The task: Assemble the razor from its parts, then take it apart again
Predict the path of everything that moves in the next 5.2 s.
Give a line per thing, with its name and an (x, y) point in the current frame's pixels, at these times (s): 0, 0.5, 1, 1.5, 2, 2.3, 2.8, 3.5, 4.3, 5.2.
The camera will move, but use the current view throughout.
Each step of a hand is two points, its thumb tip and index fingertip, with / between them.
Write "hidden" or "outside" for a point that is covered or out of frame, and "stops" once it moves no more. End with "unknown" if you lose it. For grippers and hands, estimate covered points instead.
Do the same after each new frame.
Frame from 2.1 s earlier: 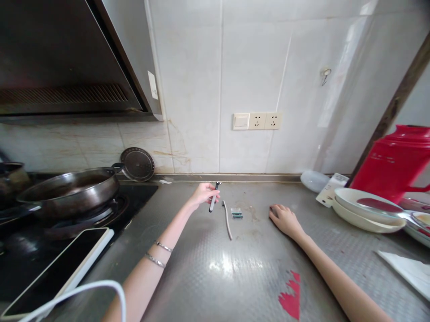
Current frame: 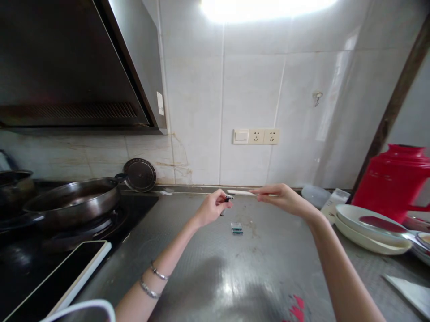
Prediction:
white toothbrush: (253, 194) (249, 196) (251, 196) (249, 194) (254, 195) (253, 195) (250, 195) (252, 194) (252, 194) (252, 184)
right hand: (258, 198)/(249, 193) (254, 200)/(246, 196) (255, 199)/(247, 194) (254, 197)/(247, 194) (256, 198)/(248, 193) (255, 198)/(248, 194) (255, 198)/(247, 193) (255, 198)/(248, 194) (254, 197)/(247, 192) (255, 190)/(248, 180)

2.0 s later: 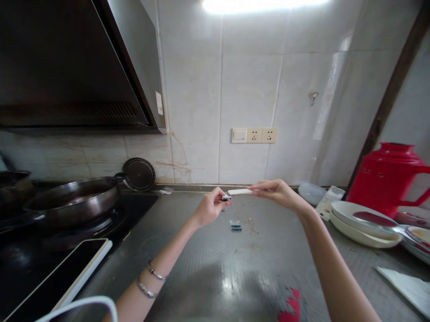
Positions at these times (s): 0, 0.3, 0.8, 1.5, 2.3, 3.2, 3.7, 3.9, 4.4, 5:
black and silver razor handle: (224, 201) (224, 203) (225, 203) (225, 202) (223, 203) (220, 204) (211, 197) (211, 199) (210, 201) (212, 206)
white toothbrush: (252, 191) (251, 192) (248, 191) (250, 190) (250, 190) (249, 181) (237, 196) (231, 207) (225, 209) (228, 210)
left hand: (230, 203)/(225, 202) (230, 204)/(226, 202) (231, 205)/(226, 203) (230, 203)/(225, 202) (230, 203)/(225, 202) (228, 200)/(221, 199) (216, 191)/(217, 198) (213, 193)/(215, 202) (214, 197)/(213, 205) (216, 196)/(215, 204)
right hand: (253, 194)/(246, 190) (252, 194)/(246, 191) (252, 194)/(245, 190) (253, 194)/(246, 190) (251, 193)/(245, 189) (253, 186)/(246, 177) (234, 196)/(232, 187) (228, 206)/(227, 196) (223, 208)/(221, 198) (225, 208)/(224, 198)

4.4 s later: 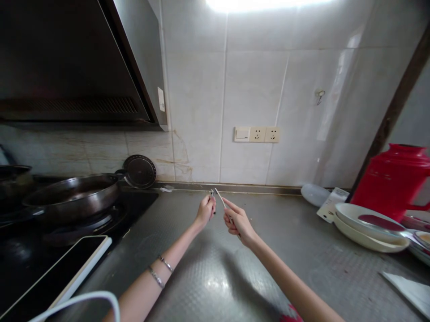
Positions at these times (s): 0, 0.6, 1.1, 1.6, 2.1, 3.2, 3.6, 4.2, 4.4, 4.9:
black and silver razor handle: (212, 200) (214, 205) (215, 206) (217, 207) (217, 208) (220, 208) (219, 205) stops
white toothbrush: (226, 209) (230, 209) (229, 207) (234, 203) (233, 204) (255, 184) (250, 188) (241, 197) stops
left hand: (216, 196)/(214, 204) (218, 196)/(216, 203) (219, 194)/(218, 202) (222, 195)/(222, 202) (223, 195)/(222, 203) (228, 197)/(224, 201) (225, 195)/(226, 197) (222, 194)/(224, 199) stops
right hand: (225, 208)/(223, 197) (226, 208)/(226, 198) (228, 208)/(228, 198) (233, 208)/(232, 197) (234, 207)/(232, 196) (254, 186)/(249, 183) (248, 189)/(246, 189) (239, 197)/(238, 200) stops

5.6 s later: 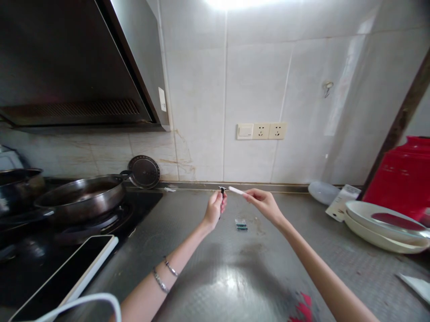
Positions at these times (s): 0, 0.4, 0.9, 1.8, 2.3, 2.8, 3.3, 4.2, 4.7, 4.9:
white toothbrush: (247, 195) (248, 195) (246, 194) (248, 196) (248, 198) (254, 191) (240, 205) (256, 201) (252, 207) (251, 212)
left hand: (225, 193)/(227, 198) (226, 192)/(228, 198) (228, 193)/(231, 201) (227, 193)/(229, 201) (227, 195)/(230, 204) (226, 196)/(230, 201) (227, 194)/(230, 198) (234, 200)/(237, 201) (231, 207)/(242, 204) (230, 207)/(241, 206)
right hand: (244, 195)/(242, 198) (245, 195)/(243, 198) (244, 195)/(242, 198) (245, 196)/(243, 199) (245, 196)/(243, 200) (251, 191)/(249, 193) (238, 196)/(233, 201) (253, 196)/(263, 212) (251, 207)/(267, 218) (248, 210)/(264, 222)

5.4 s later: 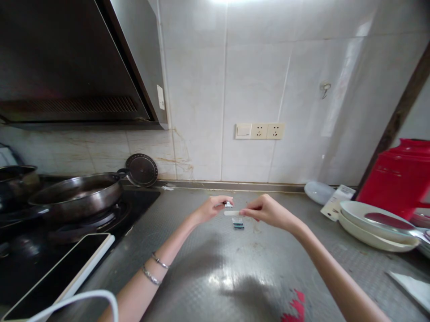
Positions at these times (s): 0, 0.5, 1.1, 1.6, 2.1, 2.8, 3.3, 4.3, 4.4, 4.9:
white toothbrush: (245, 213) (247, 209) (250, 204) (237, 212) (235, 214) (231, 221) (227, 225) (233, 220) (230, 226) (230, 229)
left hand: (225, 207)/(235, 206) (225, 205)/(234, 205) (228, 198)/(229, 197) (230, 200)/(227, 203) (228, 203)/(227, 202) (228, 206)/(228, 203) (228, 206)/(228, 203) (228, 203)/(228, 203) stops
right hand: (241, 209)/(257, 220) (244, 210)/(260, 220) (246, 205)/(256, 216) (229, 197)/(228, 204) (230, 202)/(229, 208) (227, 205)/(227, 213) (225, 204)/(225, 213) (231, 205)/(230, 214) (229, 207)/(229, 216) (229, 210)/(227, 217)

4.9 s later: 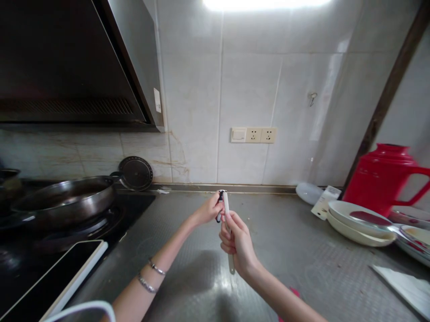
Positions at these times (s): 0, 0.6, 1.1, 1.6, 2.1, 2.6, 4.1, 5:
black and silver razor handle: (220, 207) (214, 200) (216, 228) (216, 244) (218, 249) stops
white toothbrush: (229, 230) (236, 206) (242, 201) (230, 220) (233, 221) (230, 225) stops
left hand: (225, 204)/(224, 205) (221, 195)/(218, 196) (220, 213)/(220, 217) (222, 231)/(220, 235) (225, 236)/(222, 239) stops
right hand: (227, 212)/(226, 218) (234, 196)/(228, 198) (235, 198)/(237, 208) (224, 220)/(229, 228) (227, 222)/(233, 231) (225, 225)/(230, 234) stops

